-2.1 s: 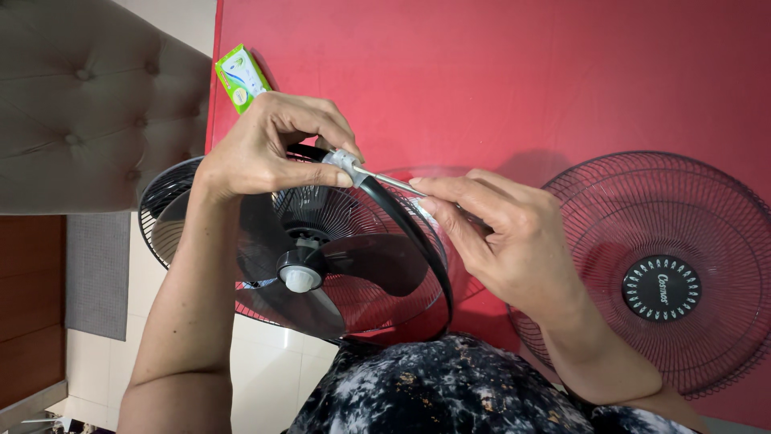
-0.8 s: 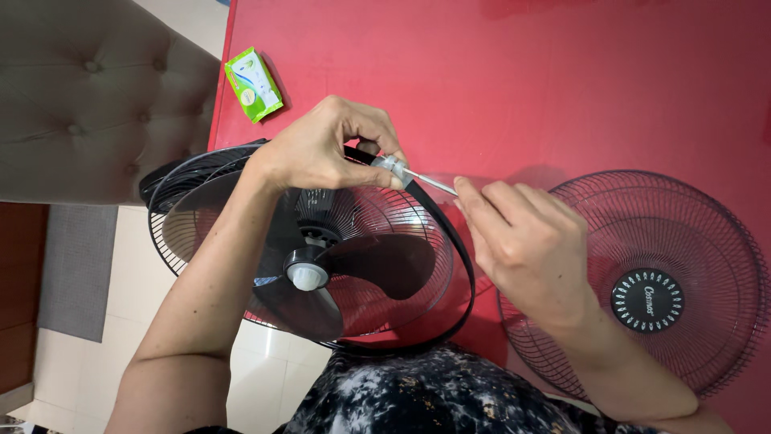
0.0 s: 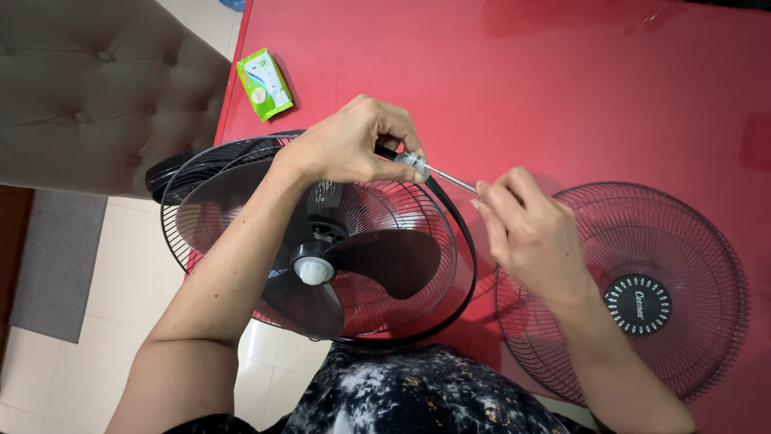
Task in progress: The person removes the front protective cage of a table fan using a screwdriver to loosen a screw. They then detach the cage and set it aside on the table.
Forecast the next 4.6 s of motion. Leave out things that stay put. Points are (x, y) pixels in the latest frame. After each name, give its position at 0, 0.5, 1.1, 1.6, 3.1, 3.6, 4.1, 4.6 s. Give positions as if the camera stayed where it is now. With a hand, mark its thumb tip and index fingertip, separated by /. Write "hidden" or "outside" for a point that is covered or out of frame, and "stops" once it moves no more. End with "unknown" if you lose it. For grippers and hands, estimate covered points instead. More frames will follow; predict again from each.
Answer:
black fan guard ring with clip: (340, 241) (324, 253) (323, 262) (322, 258) stops
right hand: (476, 203)/(480, 189) (481, 208)/(482, 200) (488, 193)/(490, 190) (475, 197)/(480, 180) (482, 187)/(486, 185) (478, 190)/(489, 187) (478, 184)/(479, 189) (482, 169)/(480, 194)

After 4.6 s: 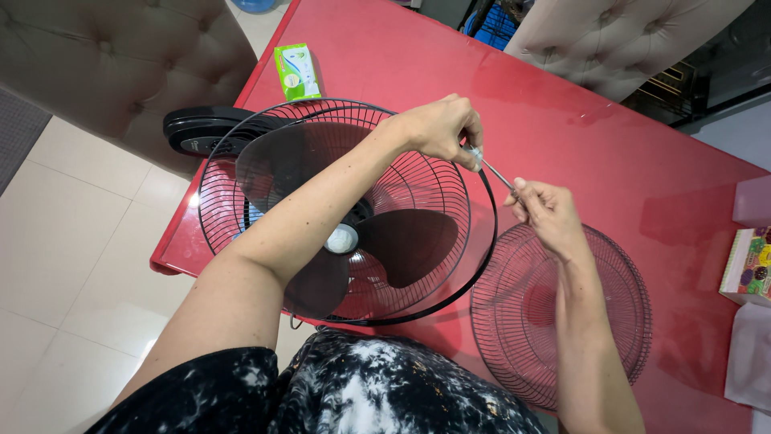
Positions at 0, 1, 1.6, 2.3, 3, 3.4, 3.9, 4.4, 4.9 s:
screwdriver with clear handle: (514, 192) hidden hidden hidden hidden hidden hidden (478, 228) (478, 228)
black fan guard ring with clip: (366, 216) (367, 208) (362, 201) (367, 200) (365, 199) (361, 199) (362, 201) (389, 190) (392, 177)
black fan with blades and rear grille: (340, 229) (340, 229) (340, 229) (364, 215) (364, 217) (363, 218) (364, 220) (396, 208) (399, 198)
left hand: (476, 169)/(472, 152) (469, 157)/(467, 141) (458, 139)/(454, 114) (372, 86)/(374, 76) (374, 86)/(374, 76) (368, 88)/(373, 76) (363, 89)/(364, 78) (354, 86)/(355, 79) (354, 80)/(352, 72)
right hand: (518, 180)/(507, 203) (460, 219)/(469, 218) (477, 185)/(483, 168) (478, 184)/(482, 168) (477, 182)/(480, 167) (480, 184)/(484, 170) (483, 206)/(484, 203) (497, 146)/(496, 142) (483, 222)/(485, 213)

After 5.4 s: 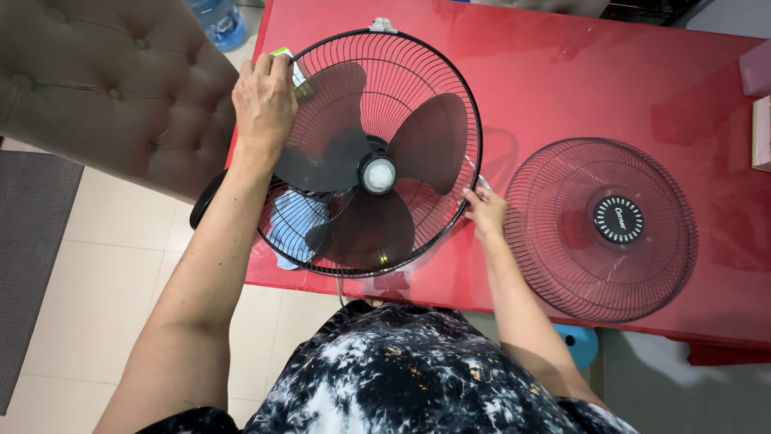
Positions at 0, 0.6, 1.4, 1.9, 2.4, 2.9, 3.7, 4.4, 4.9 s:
black fan with blades and rear grille: (375, 174) (371, 174) (368, 167) (375, 164) (375, 164) (376, 164) (374, 156) (374, 161) (365, 163)
left hand: (288, 73)/(285, 59) (284, 74)/(281, 64) (275, 98)/(249, 75) (326, 267)/(310, 255) (323, 261)/(320, 259) (320, 260)/(287, 247) (266, 205)/(256, 197) (246, 119)/(237, 129) (271, 63)/(254, 75)
right hand: (466, 191)/(466, 190) (451, 209)/(456, 207) (434, 229)/(438, 222) (433, 228)/(440, 222) (433, 231)/(437, 225) (434, 231)/(438, 225) (431, 226)/(437, 221) (430, 235)/(437, 229) (428, 234)/(435, 229)

